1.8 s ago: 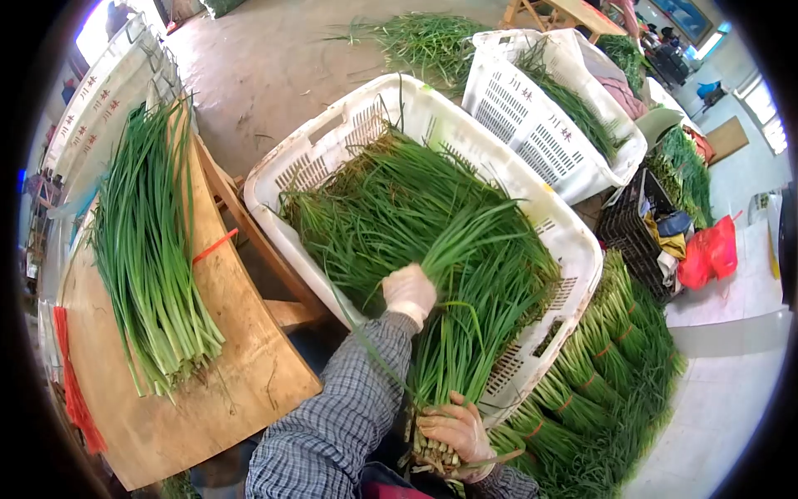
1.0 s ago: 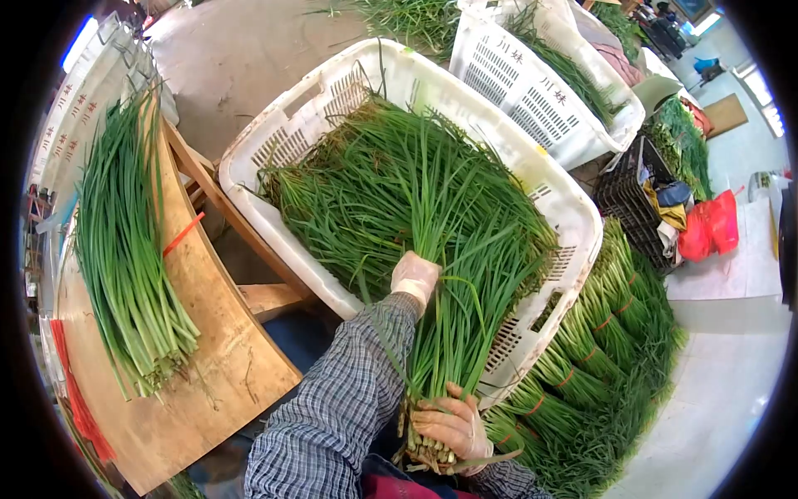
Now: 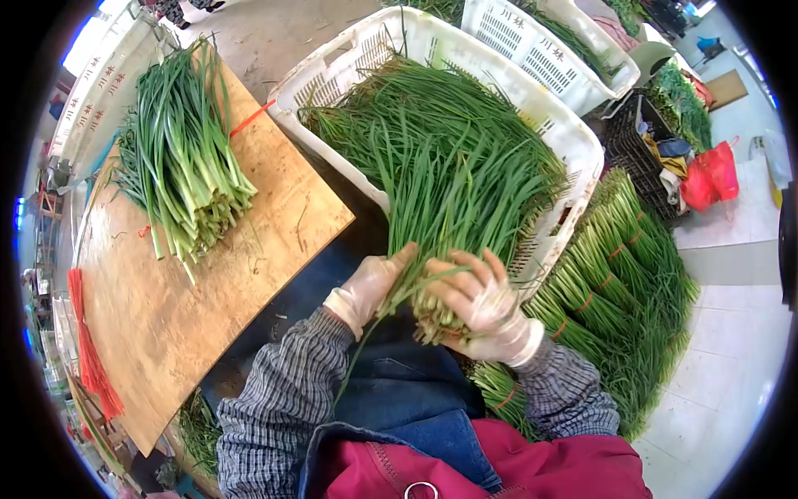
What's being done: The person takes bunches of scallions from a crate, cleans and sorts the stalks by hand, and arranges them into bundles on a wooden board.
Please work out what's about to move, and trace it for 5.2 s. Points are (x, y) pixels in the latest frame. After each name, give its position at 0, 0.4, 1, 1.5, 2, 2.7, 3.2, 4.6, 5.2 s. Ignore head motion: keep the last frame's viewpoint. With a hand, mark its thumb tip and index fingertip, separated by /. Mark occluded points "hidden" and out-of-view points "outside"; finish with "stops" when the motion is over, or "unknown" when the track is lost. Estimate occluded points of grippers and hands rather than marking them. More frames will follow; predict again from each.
bunch of green scallions: (446, 231) (447, 237) (473, 225) (69, 405) (165, 426) hidden hidden hidden hidden
left hand: (415, 242)/(421, 265) (404, 225)/(408, 241) (479, 309)/(445, 237) (154, 494)/(121, 456) (195, 471)/(193, 444) unknown
right hand: (439, 334)/(431, 281) (554, 302)/(534, 312) (485, 270)/(472, 249) (134, 474)/(118, 448) (204, 459)/(205, 441) unknown

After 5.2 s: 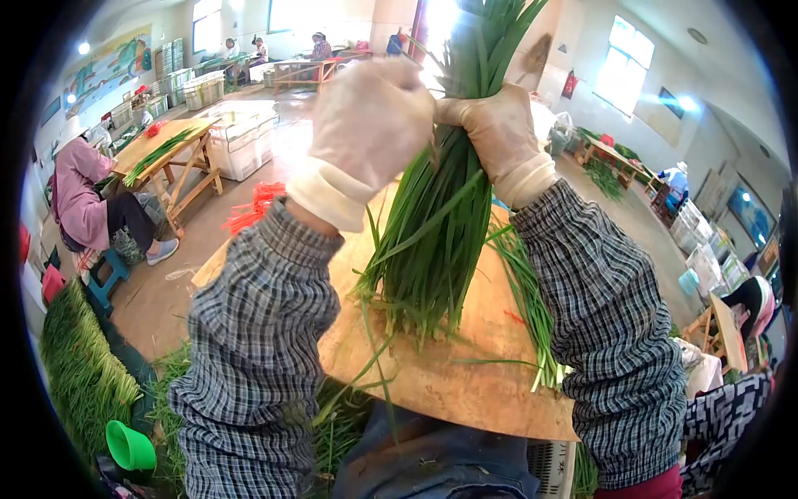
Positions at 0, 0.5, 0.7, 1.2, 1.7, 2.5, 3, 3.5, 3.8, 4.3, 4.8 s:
bunch of green scallions: (449, 187) (449, 184) (450, 188) (456, 189) (453, 209) (463, 187) (459, 174) (464, 184) (474, 193) (444, 216) (393, 237)
left hand: (425, 91)/(423, 97) (412, 39)/(385, 72) (464, 116)/(446, 125) outside (126, 238)/(137, 228) (338, 192)/(295, 150) (470, 198)/(417, 138) (465, 142)/(468, 131) (318, 158)/(325, 145) (273, 434)/(255, 415) (291, 452)/(266, 422)
right hand: (435, 106)/(441, 95) (433, 105)/(446, 89) (433, 105)/(446, 83) (443, 103)/(458, 94) (475, 100)/(474, 105) (481, 99)/(478, 107) (459, 95)/(459, 97) (442, 91)/(438, 92) (493, 63)/(488, 75) (456, 82)/(442, 97) (397, 126)/(402, 122)

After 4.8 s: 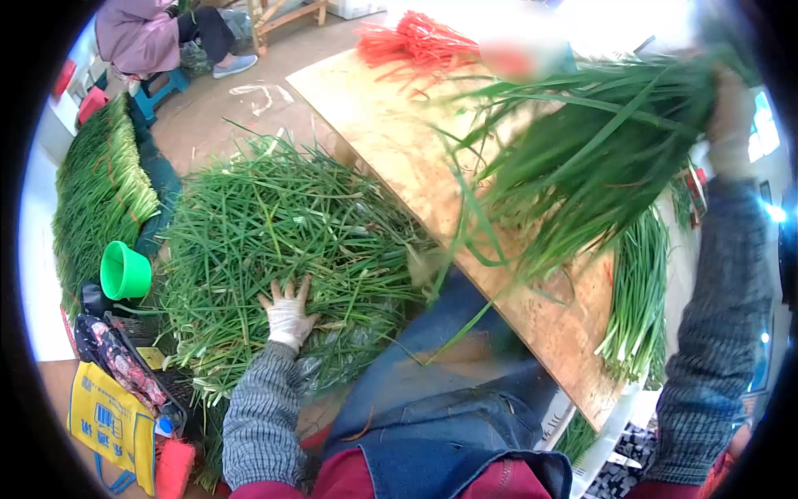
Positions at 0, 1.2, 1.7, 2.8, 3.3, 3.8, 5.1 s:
bunch of green scallions: (605, 143) (747, 146) (736, 151) (581, 111) (602, 146) (708, 255) (500, 269)
left hand: (319, 319)/(305, 276) (603, 232)/(577, 138) (636, 290)/(619, 176) (469, 310)/(462, 225) (338, 292)/(343, 264) unknown

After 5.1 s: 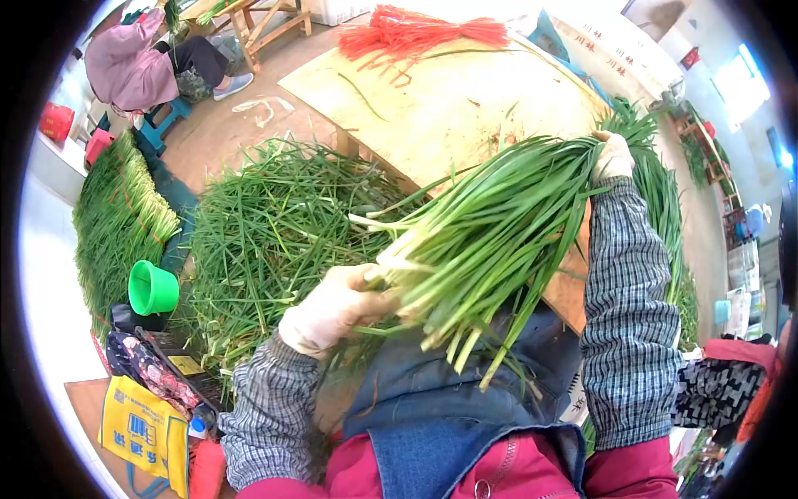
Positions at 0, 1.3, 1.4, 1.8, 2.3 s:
bunch of green scallions: (499, 225) (524, 204) (527, 201) (477, 172) (496, 170)
left hand: (392, 297)/(405, 282) (352, 325)/(343, 287) (442, 311)/(416, 253) (347, 278)/(353, 284) (442, 258)/(408, 229)
right hand: (599, 131)/(606, 152) (629, 127)/(627, 135) (631, 129)/(628, 136) (582, 142)/(585, 127) (606, 129)/(604, 131)

